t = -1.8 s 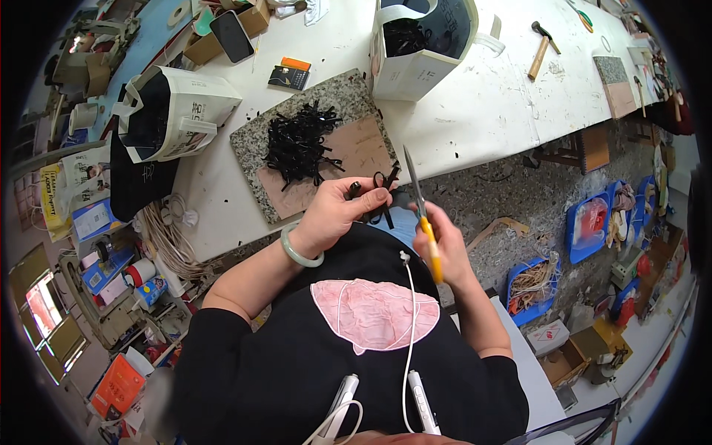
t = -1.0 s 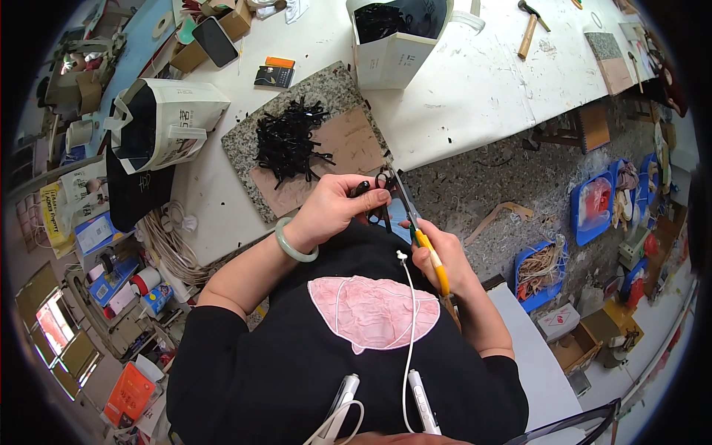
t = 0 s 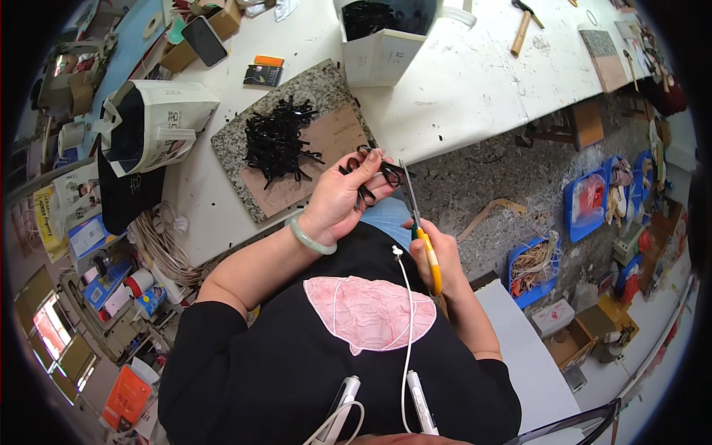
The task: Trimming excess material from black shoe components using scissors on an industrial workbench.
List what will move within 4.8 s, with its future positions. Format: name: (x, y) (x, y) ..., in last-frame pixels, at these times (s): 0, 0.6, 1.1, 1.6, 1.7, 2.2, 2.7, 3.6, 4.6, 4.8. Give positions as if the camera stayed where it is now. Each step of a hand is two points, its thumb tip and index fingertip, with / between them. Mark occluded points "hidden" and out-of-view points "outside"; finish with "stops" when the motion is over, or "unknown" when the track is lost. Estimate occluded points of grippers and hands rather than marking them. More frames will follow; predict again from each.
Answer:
scissors with yellow and green handles: (417, 222) (404, 211) (398, 206) (358, 145) (342, 140) (344, 151) (357, 168) (419, 212) (415, 209) (407, 208)
black ribbon bow: hidden hidden hidden hidden hidden (265, 119) (305, 139) (383, 170) (324, 156) hidden
left hand: (377, 158)/(385, 160) (313, 123)/(319, 119) (314, 148)/(314, 143) (290, 123)/(286, 128) (287, 125)/(280, 130) (272, 119)/(264, 121) (310, 142)/(311, 142) (384, 167)/(388, 172) (328, 147)/(331, 150) (308, 116)/(315, 110)
right hand: (410, 240)/(409, 228) (398, 227)/(400, 225) (389, 223)/(395, 214) (344, 161)/(357, 142) (330, 156)/(346, 143) (336, 156)/(344, 162) (355, 181)/(352, 176) (414, 224)/(402, 218) (407, 216)/(401, 224) (399, 217)/(399, 224)

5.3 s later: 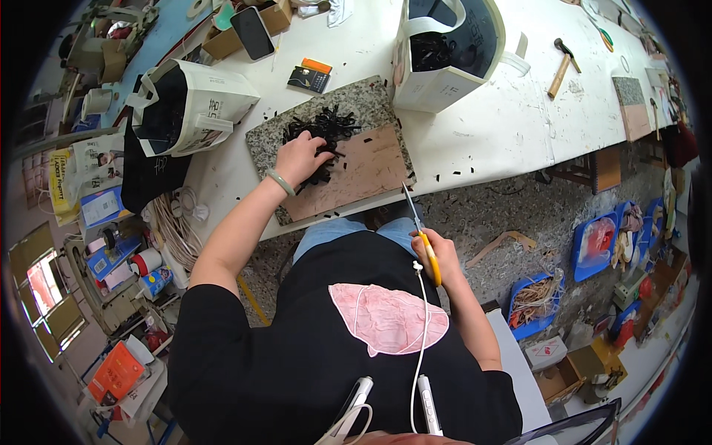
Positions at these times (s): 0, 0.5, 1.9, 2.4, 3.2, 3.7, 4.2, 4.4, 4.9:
scissors with yellow and green handles: (419, 228) (407, 209) (436, 236) (429, 232) (443, 235) (424, 221) (416, 213) (414, 209) (419, 205)
black ribbon bow: hidden (302, 146) (397, 172) (391, 176) (473, 9) hidden hidden hidden hidden
left hand: (316, 153)/(319, 144) (308, 153)/(306, 136) (392, 164)/(403, 164) (382, 173)/(393, 168) (492, 27)/(479, 15) (333, 117)/(334, 105) (336, 126)/(339, 115) (339, 135)/(342, 128) (344, 136)/(348, 137)
right hand: (415, 239)/(415, 242) (401, 222)/(401, 218) (430, 252)/(425, 232) (424, 247)/(417, 233) (442, 246)/(427, 242) (421, 233)/(413, 233) (411, 225)/(408, 226) (410, 222)/(406, 224) (416, 218)/(409, 216)

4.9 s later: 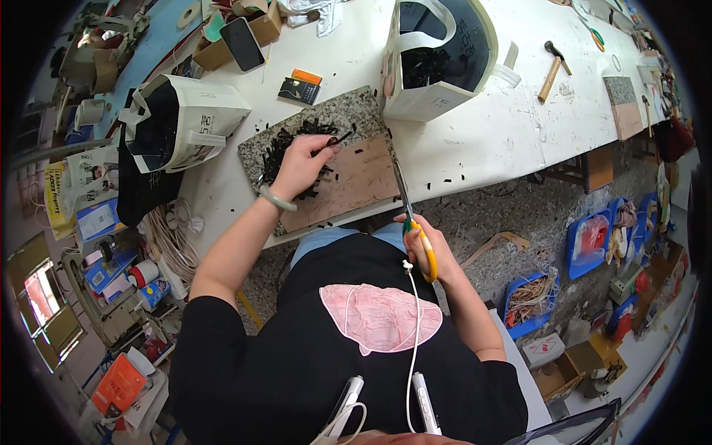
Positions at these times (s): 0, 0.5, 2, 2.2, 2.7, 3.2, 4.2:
scissors with yellow and green handles: (409, 215) (414, 234) (428, 247) (427, 246) (428, 244) (417, 234) (404, 215)
black ribbon bow: (335, 141) (384, 206) (394, 193) (395, 193) (395, 194) (308, 124) (342, 178)
left hand: (334, 149)/(338, 149) (384, 203)/(390, 211) (387, 194)/(396, 185) (388, 196)/(396, 184) (389, 197)/(395, 186) (310, 126)/(309, 121) (365, 180)/(371, 176)
right hand: (407, 229)/(400, 226) (409, 250)/(406, 238) (419, 265)/(417, 242) (417, 262)/(416, 240) (418, 260)/(415, 244) (412, 244)/(410, 242) (401, 230)/(393, 220)

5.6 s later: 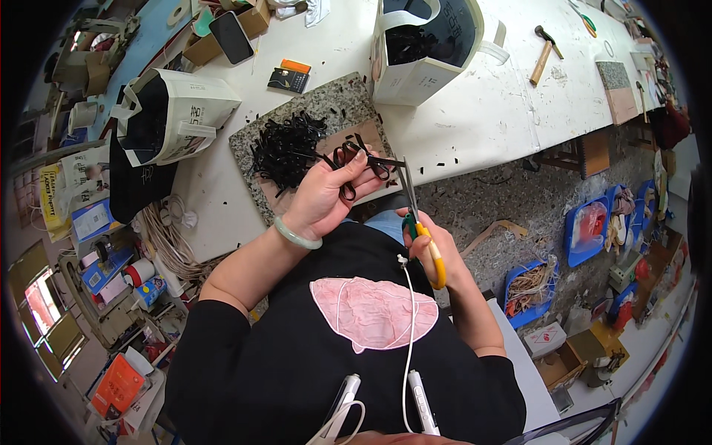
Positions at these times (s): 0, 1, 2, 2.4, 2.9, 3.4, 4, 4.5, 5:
scissors with yellow and green handles: (416, 219) (421, 211) (390, 194) (400, 196) (403, 203) (405, 205) (407, 213) (409, 212) (444, 206)
black ribbon bow: (367, 157) (309, 142) (299, 134) (293, 130) (330, 165) (333, 167) (343, 176) (347, 179) (411, 13)
black ribbon bow: hidden hidden (340, 138) (351, 137) (350, 144) (356, 146) (371, 181) (374, 182) (430, 31)
left hand: (361, 158)/(372, 156) (323, 146)/(327, 144) (318, 140)/(334, 133) (314, 125)/(318, 114) (344, 140)/(356, 133) (349, 143)/(360, 134) (375, 183)/(374, 188) (377, 190)/(379, 191) (449, 29)/(441, 37)
right hand: (415, 229)/(405, 215) (410, 222)/(408, 224) (386, 204)/(388, 205) (391, 212)/(391, 201) (394, 221)/(396, 200) (397, 223)/(396, 204) (402, 230)/(397, 215) (406, 227)/(401, 216) (451, 213)/(426, 215)

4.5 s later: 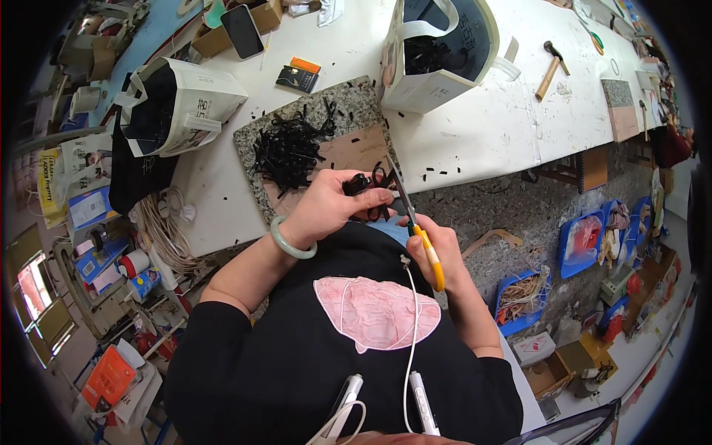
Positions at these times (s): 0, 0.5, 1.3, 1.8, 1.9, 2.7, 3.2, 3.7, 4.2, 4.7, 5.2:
scissors with yellow and green handles: (413, 220) (447, 216) (409, 209) (403, 205) (405, 206) (413, 216) (414, 212) (417, 207) (402, 202) (391, 184) (410, 195)
black ribbon bow: (355, 185) (431, 24) hidden hidden hidden hidden hidden hidden hidden hidden hidden
black ribbon bow: (382, 189) (447, 44) hidden hidden hidden hidden hidden hidden hidden hidden hidden
black ribbon bow: hidden hidden (332, 110) (374, 176) (378, 178) (371, 151) (373, 154) (298, 126) (303, 113) (315, 126) (338, 151)
black ribbon bow: hidden hidden hidden hidden hidden hidden hidden hidden hidden (347, 139) (367, 132)
black ribbon bow: hidden hidden hidden hidden hidden hidden hidden hidden (316, 111) (333, 89) (333, 89)
left hand: (384, 197)/(385, 198) (467, 44)/(457, 51) (334, 114)/(328, 108) (373, 172)/(380, 168) (377, 177)/(384, 172) (362, 152)/(366, 146) (361, 153)/(367, 145) (302, 130)/(305, 129) (313, 121)/(304, 120) (341, 140)/(346, 129) (364, 138)/(373, 130)
right hand: (410, 234)/(405, 223) (454, 223)/(428, 223) (404, 220)/(397, 218) (400, 218)/(395, 210) (400, 221)/(396, 211) (408, 229)/(403, 213) (407, 227)/(403, 211) (412, 217)/(404, 219) (396, 211)/(394, 214) (392, 192)/(379, 201) (403, 218)/(403, 196)

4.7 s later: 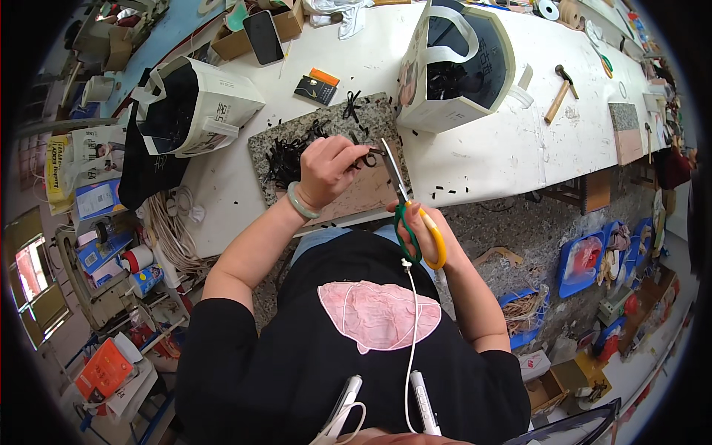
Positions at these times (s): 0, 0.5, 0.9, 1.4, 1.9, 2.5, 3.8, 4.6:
scissors with yellow and green handles: (405, 201) (423, 213) (427, 214) (428, 216) (427, 218) (427, 224) (428, 221) (414, 213)
black ribbon bow: (333, 139) (358, 168) (366, 173) (364, 166) (364, 168) (372, 179) (368, 179) hidden
black ribbon bow: (365, 156) (387, 152) (390, 152) (392, 152) (392, 155) (400, 190) (390, 194) (325, 146)
left hand: (359, 156)/(366, 145) (385, 157)/(393, 149) (393, 159)/(397, 150) (389, 152)/(397, 145) (389, 151)/(396, 149) (401, 188)/(404, 183) (391, 194)/(395, 189) (354, 159)/(352, 154)
right hand: (406, 209)/(391, 217) (415, 235)/(415, 214) (416, 232)/(417, 212) (424, 232)/(417, 214) (418, 234)/(417, 216) (426, 236)/(416, 222) (419, 233)/(414, 231) (412, 224)/(405, 219)

